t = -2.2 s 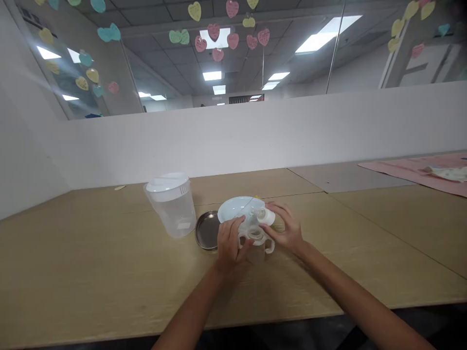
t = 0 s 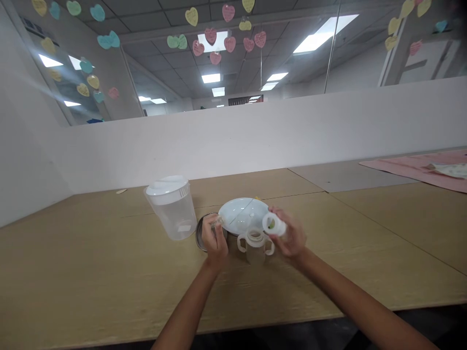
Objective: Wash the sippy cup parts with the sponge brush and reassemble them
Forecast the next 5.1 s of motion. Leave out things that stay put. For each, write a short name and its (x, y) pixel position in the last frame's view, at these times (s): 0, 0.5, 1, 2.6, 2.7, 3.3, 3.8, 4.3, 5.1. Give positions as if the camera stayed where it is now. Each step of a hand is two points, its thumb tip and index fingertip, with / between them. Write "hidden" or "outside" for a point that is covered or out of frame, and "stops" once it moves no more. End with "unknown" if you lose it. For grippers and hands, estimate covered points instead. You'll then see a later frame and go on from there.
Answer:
translucent lidded pitcher: (172, 207) (172, 207) (172, 207) hidden (174, 211) (186, 201) (192, 201) stops
white screw ring: (274, 225) (263, 220) (257, 223) stops
left hand: (218, 224)/(220, 219) (224, 221)/(226, 219) (233, 224)/(236, 226) unknown
right hand: (270, 236)/(277, 215) (260, 217)/(263, 215) (262, 219)/(262, 218) (265, 216)/(263, 213) (265, 216)/(263, 213) (265, 216)/(265, 206) stops

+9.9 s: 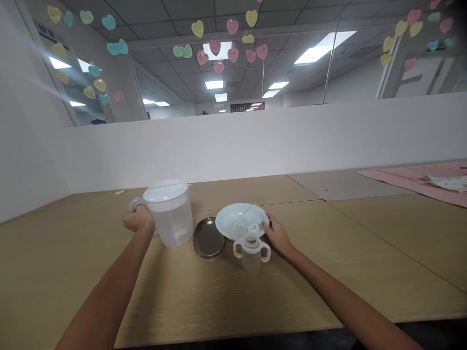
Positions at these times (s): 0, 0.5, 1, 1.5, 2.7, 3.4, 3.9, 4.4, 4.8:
yellow sponge brush: hidden hidden hidden hidden (267, 195) (252, 205) (247, 210) (249, 219) (249, 210)
silicone spout: hidden hidden hidden hidden (235, 206) (232, 205) (227, 202) stops
right hand: (264, 223)/(262, 214) (264, 223)/(263, 212) (272, 217)/(269, 213) (267, 231)/(267, 231) (280, 215)/(275, 212) (268, 220)/(263, 216) (266, 222)/(262, 219) (269, 224)/(265, 222) (271, 222)/(265, 217)

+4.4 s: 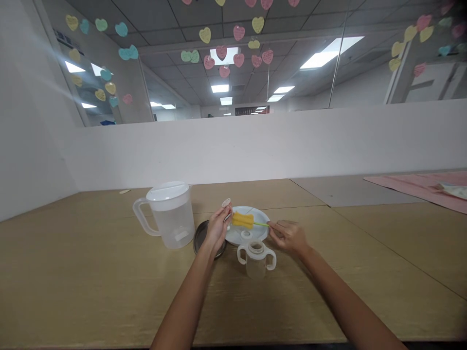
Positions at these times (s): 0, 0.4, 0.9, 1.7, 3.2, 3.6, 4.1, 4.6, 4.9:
yellow sponge brush: (250, 223) (251, 214) (250, 225) (253, 218) (258, 208) (253, 218) (250, 217) (253, 221) (253, 221)
silicone spout: (226, 203) (229, 205) (225, 204) (215, 200) hidden hidden hidden hidden hidden
clear plastic cap: (239, 226) (239, 226) hidden hidden (238, 219) (230, 209) (235, 212) (239, 217) (238, 217)
left hand: (230, 208)/(230, 206) (232, 209)/(234, 206) (228, 208)/(228, 205) (218, 204)/(218, 202) (242, 224)/(237, 216) (236, 215)/(229, 205) (241, 217)/(235, 205) (244, 223)/(240, 209) (244, 222)/(239, 209)
right hand: (270, 229)/(267, 226) (273, 226)/(267, 222) (271, 230)/(268, 229) (274, 227)/(271, 228) (276, 222)/(273, 221) (270, 227)/(270, 227) (268, 226)/(270, 230) (268, 228)/(274, 233) (266, 229)/(271, 235)

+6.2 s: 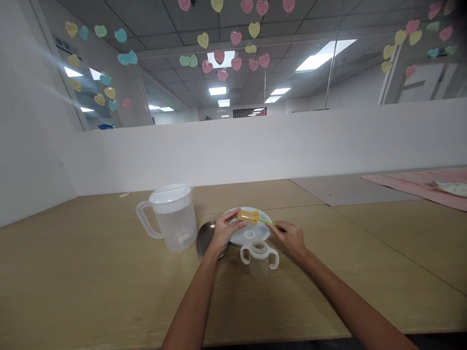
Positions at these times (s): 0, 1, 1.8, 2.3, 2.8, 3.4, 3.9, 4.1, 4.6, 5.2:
yellow sponge brush: (256, 219) (255, 220) (259, 213) (261, 210) (254, 221) (260, 210) (259, 211) (259, 211) (258, 214) (257, 218)
clear plastic cap: (246, 216) (242, 212) (238, 214) (239, 216) (229, 206) (213, 228) (209, 230) stops
thin weighted straw: hidden hidden hidden hidden hidden (235, 223) (236, 224) (235, 227) (234, 213) (236, 214)
left hand: (246, 224)/(241, 210) (241, 218)/(234, 206) (244, 222)/(231, 201) (246, 223)/(238, 208) (230, 213)/(221, 204) (209, 235)/(211, 220) (235, 227)/(237, 226) (235, 230)/(236, 228) (232, 214)/(232, 211) (240, 217)/(237, 213)

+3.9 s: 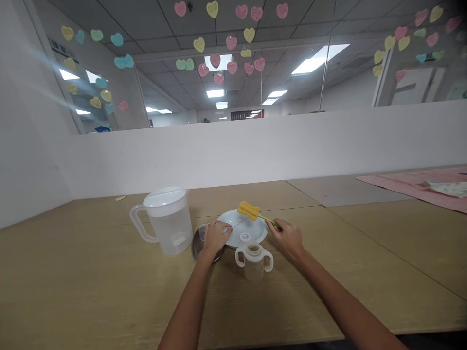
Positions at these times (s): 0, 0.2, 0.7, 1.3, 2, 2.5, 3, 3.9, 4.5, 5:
yellow sponge brush: (255, 213) (254, 213) (254, 216) (252, 220) (253, 217) (253, 217) (255, 214) (251, 222) (253, 218) (256, 213)
thin weighted straw: (232, 227) (231, 229) (230, 215) (232, 216) (232, 216) (232, 216) (232, 218) (230, 218) (231, 214) (209, 244)
left hand: (231, 229)/(233, 228) (231, 233)/(232, 231) (228, 216)/(228, 213) (236, 219)/(233, 215) (233, 218)/(232, 215) (234, 220)/(234, 216) (235, 222)/(232, 211) (234, 219)/(232, 211) (230, 217)/(229, 211) (204, 228)/(207, 226)

